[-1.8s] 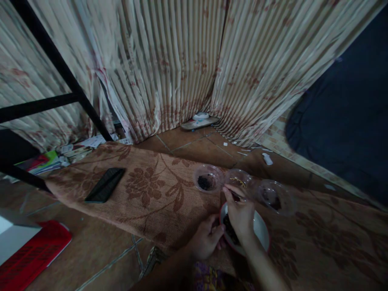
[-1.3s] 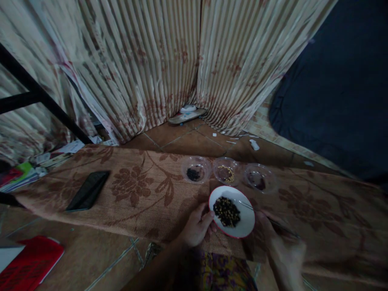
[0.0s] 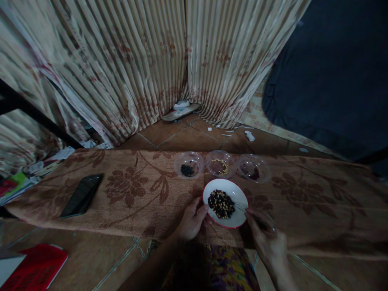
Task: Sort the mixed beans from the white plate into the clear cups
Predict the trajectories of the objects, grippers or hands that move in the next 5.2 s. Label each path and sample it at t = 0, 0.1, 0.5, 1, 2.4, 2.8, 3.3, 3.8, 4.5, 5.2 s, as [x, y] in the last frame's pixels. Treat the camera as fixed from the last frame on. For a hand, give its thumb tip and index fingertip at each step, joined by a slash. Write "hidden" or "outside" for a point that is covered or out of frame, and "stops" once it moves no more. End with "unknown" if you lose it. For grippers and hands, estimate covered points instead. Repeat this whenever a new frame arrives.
metal tweezers: [253, 216] [253, 216] [257, 217] [244, 198] [240, 219] [243, 212] [245, 222] [235, 222] [201, 192] [204, 188]
left hand: [209, 205]/[210, 201] [209, 205]/[210, 201] [209, 205]/[210, 201] [209, 205]/[211, 203] [208, 205]/[210, 202] [208, 205]/[209, 202] [208, 204]/[209, 202] [216, 221]/[223, 210] [212, 193]/[212, 191] [211, 190]/[211, 188]
right hand: [248, 215]/[246, 213] [248, 215]/[246, 214] [251, 215]/[250, 214] [238, 196]/[237, 195] [234, 216]/[230, 213] [238, 207]/[233, 203] [239, 218]/[233, 214] [232, 221]/[227, 217] [283, 209]/[278, 207] [254, 202]/[252, 202]

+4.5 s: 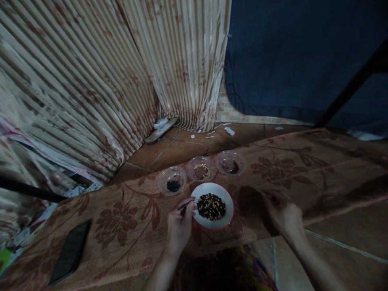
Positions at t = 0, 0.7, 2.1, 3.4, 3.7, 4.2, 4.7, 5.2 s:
metal tweezers: [184, 205] [188, 200] [192, 201] [196, 202] [196, 203] [194, 203] [191, 194] [183, 180]
left hand: [194, 203]/[195, 200] [194, 200]/[195, 197] [199, 198]/[201, 196] [202, 200]/[205, 199] [201, 201]/[205, 199] [201, 200]/[204, 200] [196, 193]/[196, 192] [192, 178]/[193, 177]
right hand: [263, 194]/[261, 193] [241, 196]/[240, 196] [238, 194]/[238, 195] stops

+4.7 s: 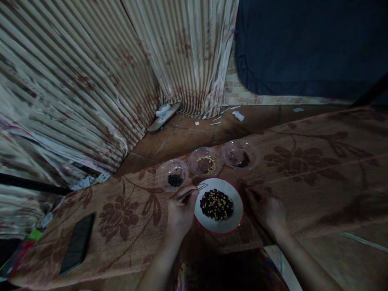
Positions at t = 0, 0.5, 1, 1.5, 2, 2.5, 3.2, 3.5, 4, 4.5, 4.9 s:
metal tweezers: [193, 192] [184, 176] [194, 200] [196, 201] [197, 201] [196, 201] [197, 201] [197, 201] [194, 195] [183, 173] [195, 196]
left hand: [198, 192]/[198, 190] [194, 173]/[195, 172] [203, 199]/[205, 196] [204, 201]/[207, 199] [204, 201]/[208, 199] [204, 200]/[208, 198] [205, 199]/[208, 198] [205, 199]/[208, 198] [200, 194]/[202, 192] [191, 171]/[195, 169] [203, 196]/[206, 194]

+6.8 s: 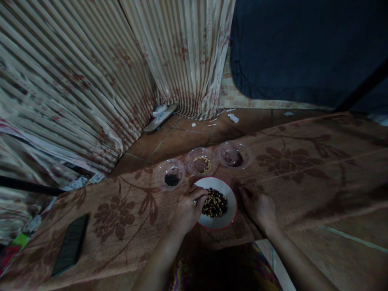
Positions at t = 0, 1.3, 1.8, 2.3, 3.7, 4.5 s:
metal tweezers: [199, 198] [197, 198] [197, 198] [197, 198] [190, 197] [194, 200]
left hand: [206, 196]/[212, 197] [205, 196]/[210, 198] [204, 197]/[209, 198] [204, 196]/[208, 198] [198, 195]/[201, 194] [201, 199]/[205, 199]

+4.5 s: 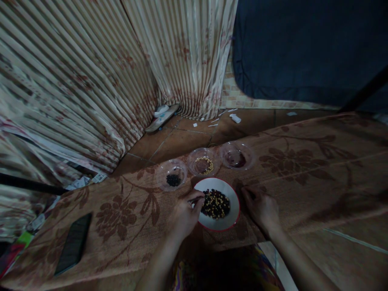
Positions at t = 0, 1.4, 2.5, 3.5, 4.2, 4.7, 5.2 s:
metal tweezers: [196, 200] [196, 201] [193, 196] [188, 192] [189, 196] [192, 197] [192, 201]
left hand: [203, 199]/[207, 200] [203, 199]/[208, 199] [201, 196]/[203, 195] [197, 192]/[197, 190] [198, 197]/[200, 195] [198, 198]/[202, 197] [199, 200]/[203, 200]

